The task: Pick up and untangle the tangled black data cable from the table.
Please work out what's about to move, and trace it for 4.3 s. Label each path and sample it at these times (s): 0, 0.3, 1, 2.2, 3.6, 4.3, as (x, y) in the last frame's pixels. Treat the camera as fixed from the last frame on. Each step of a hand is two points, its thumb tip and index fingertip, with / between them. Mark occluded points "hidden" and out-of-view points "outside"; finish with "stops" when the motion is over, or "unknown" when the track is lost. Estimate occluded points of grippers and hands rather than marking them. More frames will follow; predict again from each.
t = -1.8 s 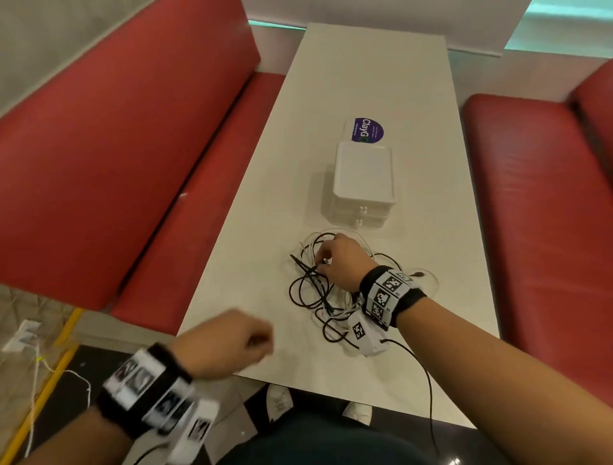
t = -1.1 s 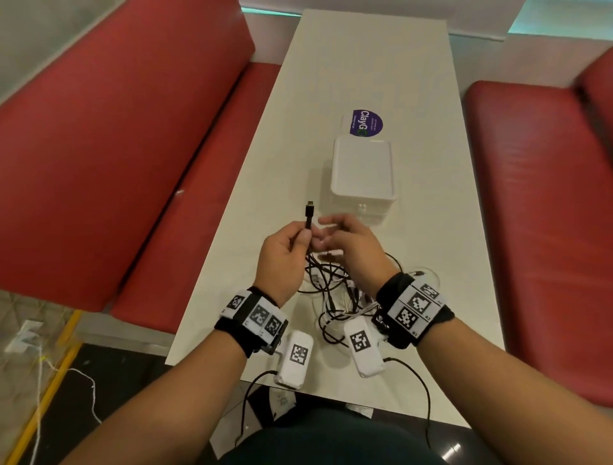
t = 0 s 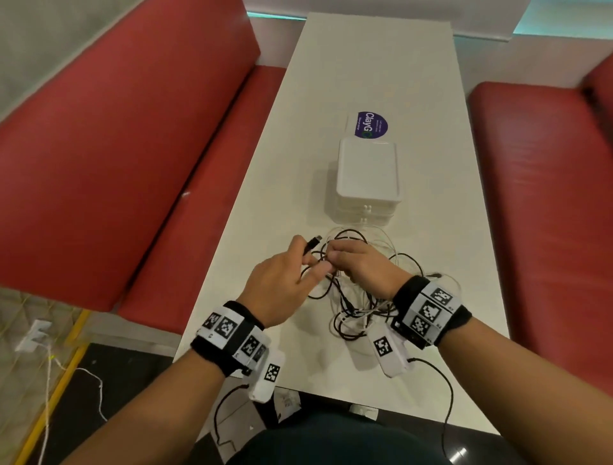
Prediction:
black data cables: (343, 283) (329, 267) (328, 275) (330, 272) (346, 265) (344, 261)
tangled white cables: (356, 297) (356, 297) (356, 297) (356, 297) (356, 297) (369, 273)
left hand: (323, 263)/(306, 262) (269, 236)/(265, 227) (314, 252)/(300, 260) (272, 272)/(275, 252) (245, 249)/(220, 261) (310, 262)/(298, 270)
right hand: (327, 257)/(332, 270) (345, 257)/(348, 273) (320, 240)/(325, 248) (347, 268)/(348, 276) (340, 284)/(350, 293) (316, 260)/(313, 258)

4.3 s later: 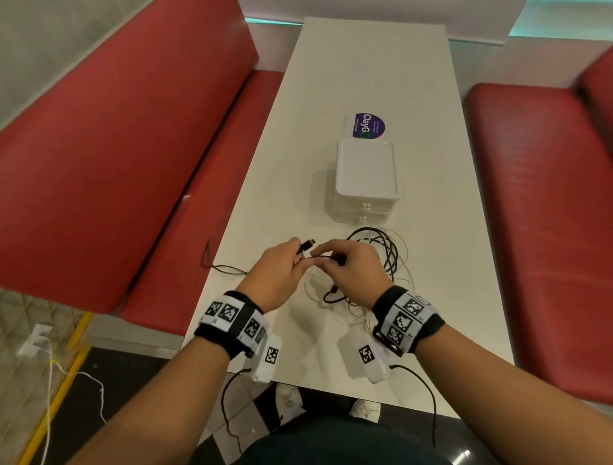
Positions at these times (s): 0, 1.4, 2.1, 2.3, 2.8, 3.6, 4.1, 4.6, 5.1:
black data cables: (345, 257) (336, 255) (359, 269) (348, 270) (338, 277) (346, 275) (339, 279) (340, 282) (357, 278)
tangled white cables: (369, 264) (354, 280) (354, 283) (349, 286) (344, 294) (345, 292) (342, 295) (345, 296) (341, 301)
left hand: (311, 259)/(299, 266) (291, 259)/(265, 264) (265, 256)/(261, 252) (337, 270)/(326, 261) (311, 281)/(308, 272) (315, 284)/(308, 267) (311, 285)/(305, 268) (312, 283)/(304, 269) (316, 274)/(302, 259)
right hand: (317, 257)/(314, 255) (347, 241)/(353, 251) (394, 246)/(374, 243) (358, 277)/(346, 267) (369, 268)/(371, 263) (382, 259)/(382, 266) (376, 263)/(369, 253) (367, 272)/(368, 264) (381, 216)/(387, 218)

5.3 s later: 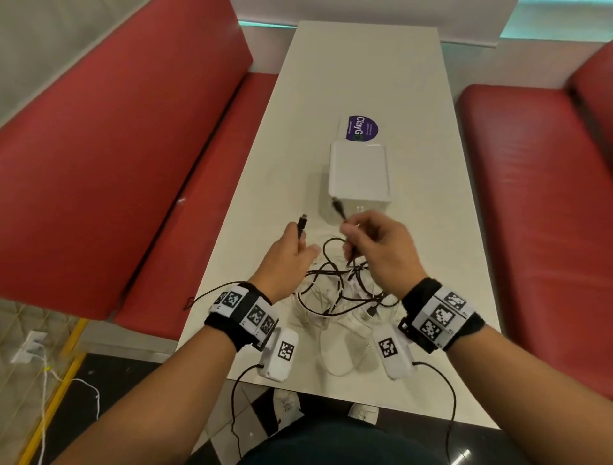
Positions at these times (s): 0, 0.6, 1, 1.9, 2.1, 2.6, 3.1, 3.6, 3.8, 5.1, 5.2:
black data cables: (335, 278) (319, 275) (316, 270) (312, 275) (316, 273) (319, 268) (315, 276) (311, 282) (314, 273) (306, 277) (319, 276)
left hand: (316, 243)/(307, 245) (306, 245)/(332, 243) (310, 237)/(327, 244) (305, 256)/(290, 250) (311, 257)/(292, 255) (244, 246)/(226, 258) (296, 240)/(277, 250) (311, 250)/(292, 259) (299, 261)/(281, 266) (266, 249)/(252, 253) (257, 245)/(242, 250)
right hand: (345, 228)/(346, 230) (312, 249)/(315, 258) (312, 244)/(318, 267) (310, 270)/(324, 275) (326, 270)/(338, 275) (348, 261)/(351, 271) (337, 274)/(325, 259) (329, 281)/(333, 282) (343, 264)/(330, 264) (318, 268)/(315, 264) (325, 271)/(337, 285)

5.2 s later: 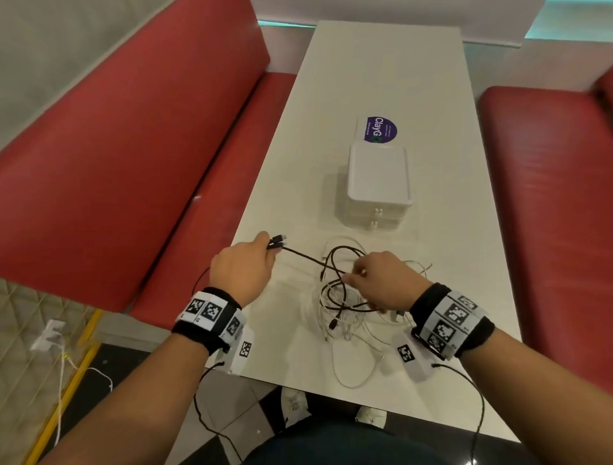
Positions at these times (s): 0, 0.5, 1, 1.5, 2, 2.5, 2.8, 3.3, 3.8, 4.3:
black data cables: (337, 278) (341, 279) (343, 283) (338, 260) (330, 268) (333, 262) (324, 267) (315, 257) (322, 265) (325, 257)
tangled white cables: (350, 312) (350, 312) (350, 312) (391, 297) (389, 282) stops
left hand: (276, 245)/(261, 249) (247, 257)/(241, 249) (336, 263)/(313, 262) (292, 252)/(278, 257) (260, 253)/(256, 248) (332, 257)/(326, 248) (298, 271)/(290, 276) (293, 273)/(271, 277) (303, 253)/(301, 245) (320, 246)/(317, 245)
right hand: (343, 273)/(355, 287) (355, 266)/(353, 274) (329, 267)/(361, 283) (352, 256)/(351, 265) (350, 266)/(341, 272) (337, 268)/(373, 285) (345, 262)/(359, 273) (363, 246)/(369, 260) (342, 271)/(343, 282) (344, 263)/(358, 282)

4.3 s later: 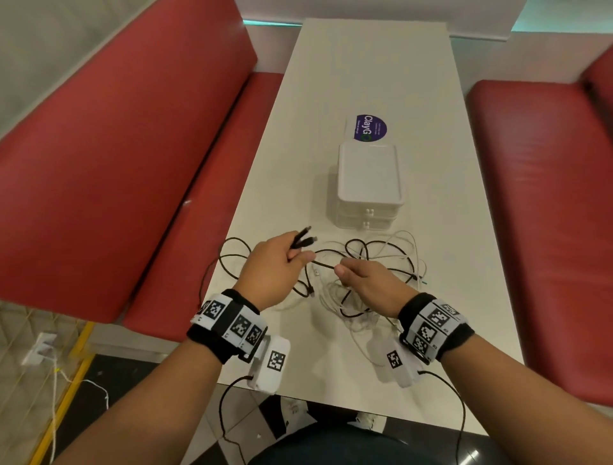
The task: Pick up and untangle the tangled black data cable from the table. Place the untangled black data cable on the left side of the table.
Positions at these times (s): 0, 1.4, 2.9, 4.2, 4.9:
black data cables: (316, 261) (314, 251) (313, 264) (277, 248) (258, 271)
left hand: (311, 250)/(308, 249) (310, 251)/(301, 253) (296, 251)/(296, 257) (198, 230)/(195, 233) (256, 279)/(245, 278)
right hand: (336, 267)/(350, 285) (347, 249)/(349, 261) (348, 277)/(355, 288) (355, 273)/(357, 286) (349, 278)/(354, 280)

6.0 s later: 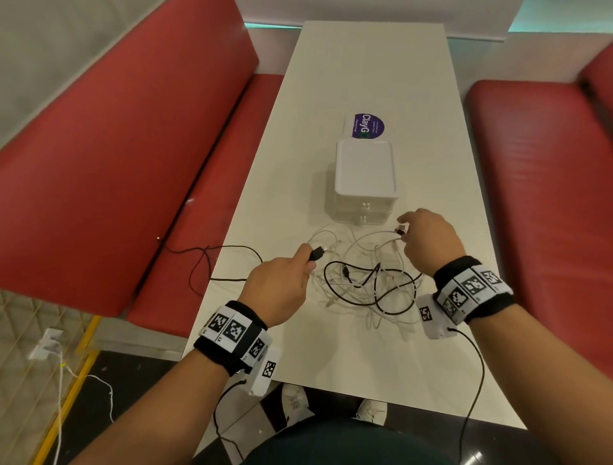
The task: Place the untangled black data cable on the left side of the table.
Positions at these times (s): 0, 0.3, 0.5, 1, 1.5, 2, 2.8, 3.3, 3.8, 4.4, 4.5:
black data cables: (321, 264) (327, 265) (316, 270) (308, 258) (303, 253) (307, 276) (274, 270) (292, 261) (289, 249) (283, 262) (282, 266)
left hand: (310, 263)/(305, 260) (309, 254)/(306, 258) (317, 249)/(316, 259) (313, 252)/(318, 263) (308, 239)/(316, 254) (317, 285)/(300, 287) (256, 269)/(254, 255) (305, 257)/(281, 267) (259, 265)/(263, 260) (286, 253)/(269, 255) (283, 255)/(265, 257)
right hand: (408, 236)/(401, 224) (368, 246)/(359, 243) (327, 287)/(327, 276) (332, 249)/(328, 253) (319, 258)/(322, 245) (314, 278)/(328, 280) (338, 265)/(334, 279) (331, 266)/(334, 281) (334, 276)/(335, 286) (327, 262)/(342, 281) (322, 264)/(354, 278)

